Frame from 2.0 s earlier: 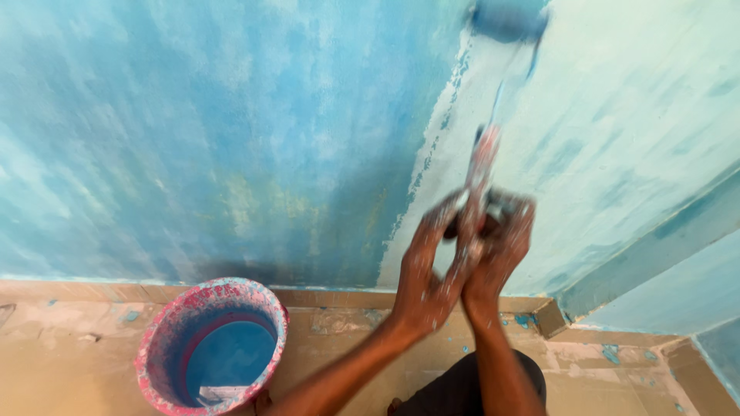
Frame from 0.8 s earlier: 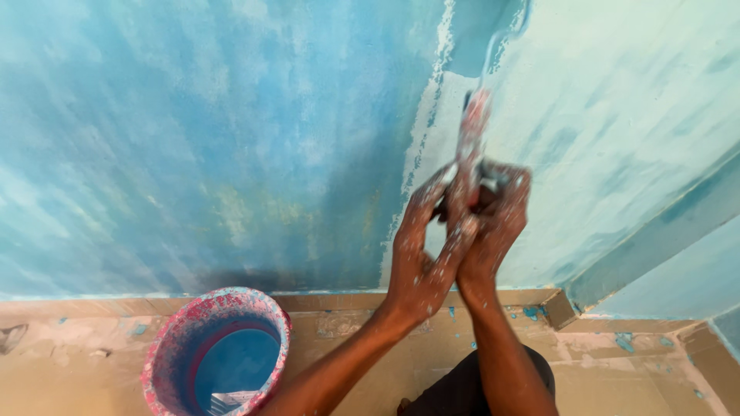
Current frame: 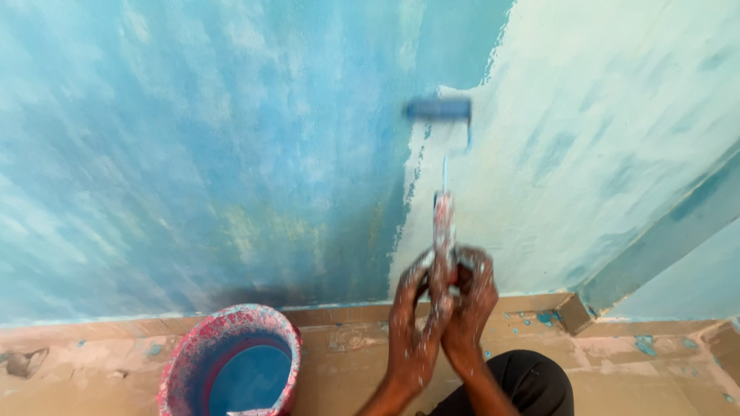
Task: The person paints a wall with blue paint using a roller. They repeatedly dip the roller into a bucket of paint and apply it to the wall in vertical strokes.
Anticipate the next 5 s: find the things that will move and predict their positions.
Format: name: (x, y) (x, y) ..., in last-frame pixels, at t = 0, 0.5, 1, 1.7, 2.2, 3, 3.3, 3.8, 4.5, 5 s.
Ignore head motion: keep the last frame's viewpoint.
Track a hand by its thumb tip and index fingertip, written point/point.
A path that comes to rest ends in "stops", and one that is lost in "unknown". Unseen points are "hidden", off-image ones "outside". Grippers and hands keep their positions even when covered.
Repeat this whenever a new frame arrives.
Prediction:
small paint roller: (444, 185) (454, 151) (461, 138) (463, 145) (461, 168) (474, 144) (454, 211) (458, 202) (446, 228) (442, 223)
left hand: (449, 297)/(433, 255) (456, 275)/(439, 232) (461, 267)/(442, 221) (459, 274)/(442, 229) (459, 289)/(443, 243) (464, 273)/(450, 228) (452, 313)/(439, 270) (455, 309)/(442, 264) (445, 322)/(434, 284) (439, 325)/(426, 287)
right hand: (442, 265)/(457, 249) (448, 242)/(464, 227) (447, 231)/(465, 216) (448, 241)/(464, 226) (449, 255)/(466, 241) (457, 237)/(475, 224) (441, 282)/(456, 268) (450, 278)/(464, 263) (436, 294)/(449, 280) (432, 297)/(447, 283)

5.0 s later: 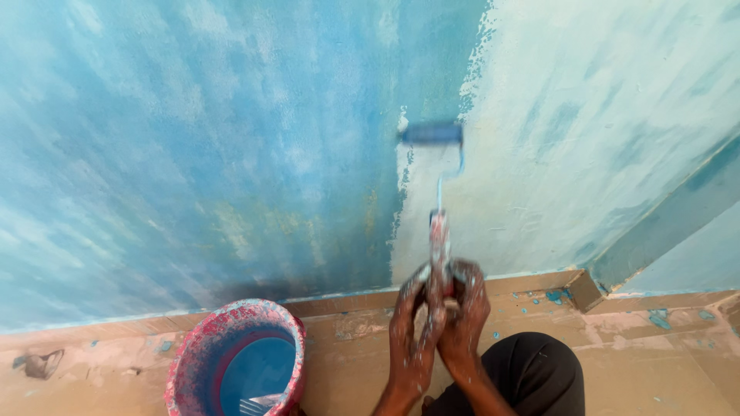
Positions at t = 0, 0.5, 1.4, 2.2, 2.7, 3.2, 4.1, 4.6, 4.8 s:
small paint roller: (439, 205) (434, 176) (421, 241) (443, 198) (437, 234) (436, 246) (445, 224) (440, 253) (448, 228)
left hand: (442, 309)/(428, 271) (431, 293)/(417, 254) (431, 336)/(417, 299) (442, 310)/(429, 272) (442, 327)/(428, 292) (442, 334)/(430, 300) (444, 324)/(432, 289) (444, 341)/(430, 306) (449, 330)/(436, 294)
right hand: (434, 281)/(448, 265) (425, 260)/(439, 249) (421, 308)/(432, 292) (441, 281)/(450, 264) (434, 301)/(447, 287) (435, 311)/(445, 296) (438, 301)/(451, 286) (439, 323)/(449, 306) (451, 310)/(459, 292)

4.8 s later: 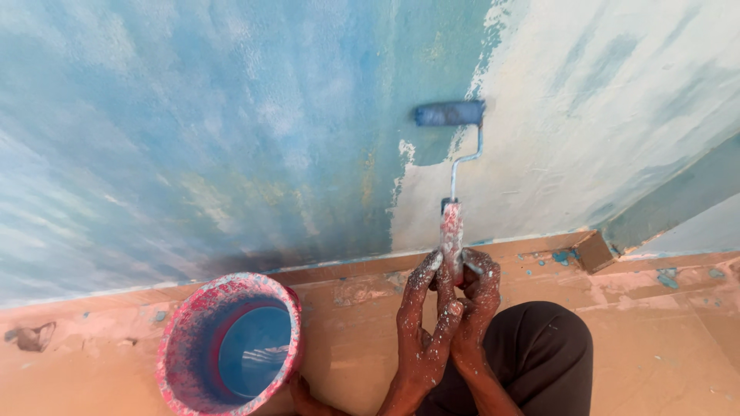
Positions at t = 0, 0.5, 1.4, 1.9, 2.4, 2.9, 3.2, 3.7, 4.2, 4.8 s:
small paint roller: (452, 193) (449, 203) (431, 233) (429, 216) (429, 226) (435, 231) (433, 252) (439, 247) (445, 237) (442, 243)
left hand: (452, 306)/(438, 267) (447, 308)/(435, 272) (435, 320)/(424, 286) (434, 316)/(422, 281) (431, 327)/(418, 294) (438, 328)/(426, 295) (440, 333)/(430, 303) (445, 334)/(434, 302) stops
right hand: (453, 282)/(462, 261) (442, 284)/(455, 268) (432, 306)/(443, 285) (430, 293)/(444, 278) (430, 306)/(441, 289) (435, 306)/(446, 292) (433, 315)/(445, 299) (441, 313)/(451, 300) (444, 310)/(456, 296) (444, 313)/(457, 298)

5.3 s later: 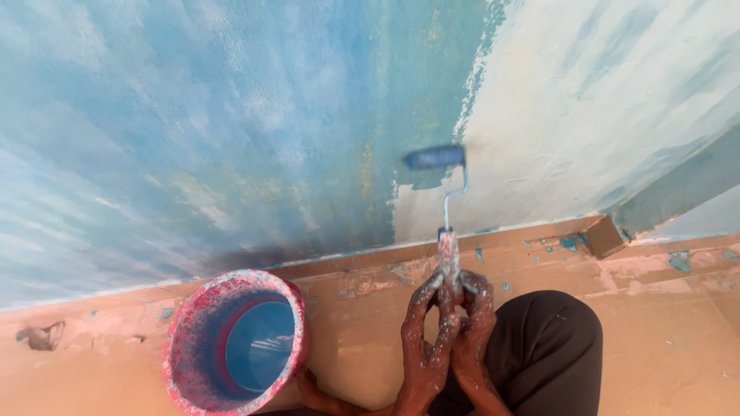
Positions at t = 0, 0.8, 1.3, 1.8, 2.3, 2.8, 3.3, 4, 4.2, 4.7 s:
small paint roller: (446, 223) (433, 252) (429, 244) (425, 232) (421, 229) (422, 234) (420, 249) (416, 244) (417, 265) (417, 260)
left hand: (452, 318)/(440, 287) (441, 329)/(433, 299) (439, 326)/(429, 297) (434, 323)/(421, 293) (430, 324)/(416, 294) (430, 322)/(419, 294) (428, 330)/(419, 303) (427, 326)/(416, 298) (427, 334)/(419, 310) (428, 330)/(419, 305)
right hand: (449, 299)/(463, 281) (438, 311)/(446, 297) (433, 308)/(443, 292) (430, 303)/(442, 285) (424, 302)/(439, 287) (428, 303)/(441, 289) (426, 313)/(436, 302) (423, 311)/(435, 298) (423, 326)/(433, 311) (423, 319)/(432, 306)

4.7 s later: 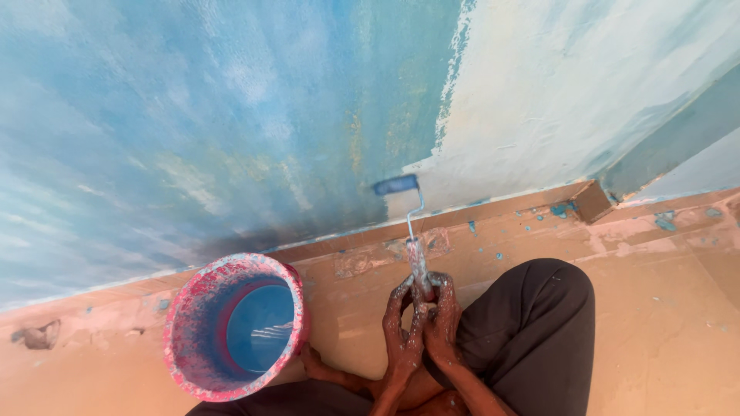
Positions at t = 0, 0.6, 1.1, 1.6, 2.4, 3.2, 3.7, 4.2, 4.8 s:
small paint roller: (412, 236) (417, 237) (423, 229) (418, 254) (268, 305) (262, 310) (249, 312) (314, 286) (311, 293)
left hand: (425, 303)/(415, 279) (432, 305)/(420, 279) (435, 300)/(424, 274) (398, 298)/(412, 295) (404, 306)/(411, 300) (405, 301)/(413, 303) stops
right hand: (419, 292)/(428, 280) (433, 290)/(434, 281) (438, 276)/(436, 268) (442, 309)/(451, 292) (271, 298)/(278, 280) (261, 313)/(261, 290) (270, 307)/(275, 285) (365, 272)/(373, 280) (363, 275)/(367, 286)

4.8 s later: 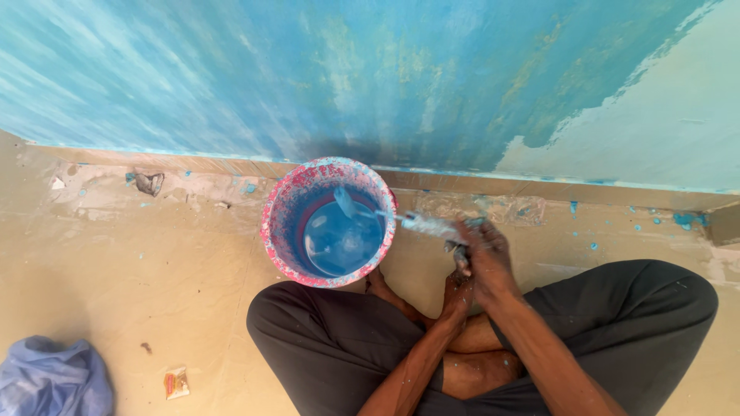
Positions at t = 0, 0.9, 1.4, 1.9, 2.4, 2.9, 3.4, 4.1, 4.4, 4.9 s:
small paint roller: (402, 218) (404, 219) (404, 218) (402, 226) (406, 224) (405, 228) (397, 229) (395, 223) (494, 199) (578, 207)
left hand: (483, 263)/(486, 266) (481, 264)/(482, 267) (480, 261)/(483, 265) (479, 262)/(483, 265) (481, 264)/(483, 271) (481, 265)/(480, 269) (483, 265)/(483, 265) (461, 246)/(465, 248) (467, 255)/(474, 255) (477, 248)/(480, 254)
right hand: (462, 218)/(460, 230) (459, 228)/(463, 238) (460, 230)/(461, 241) (457, 233)/(459, 239) (459, 233)/(466, 244) (460, 237)/(466, 247) (452, 239)/(451, 246) (440, 256)/(434, 248) (497, 266)/(503, 242) (540, 248)/(554, 237)

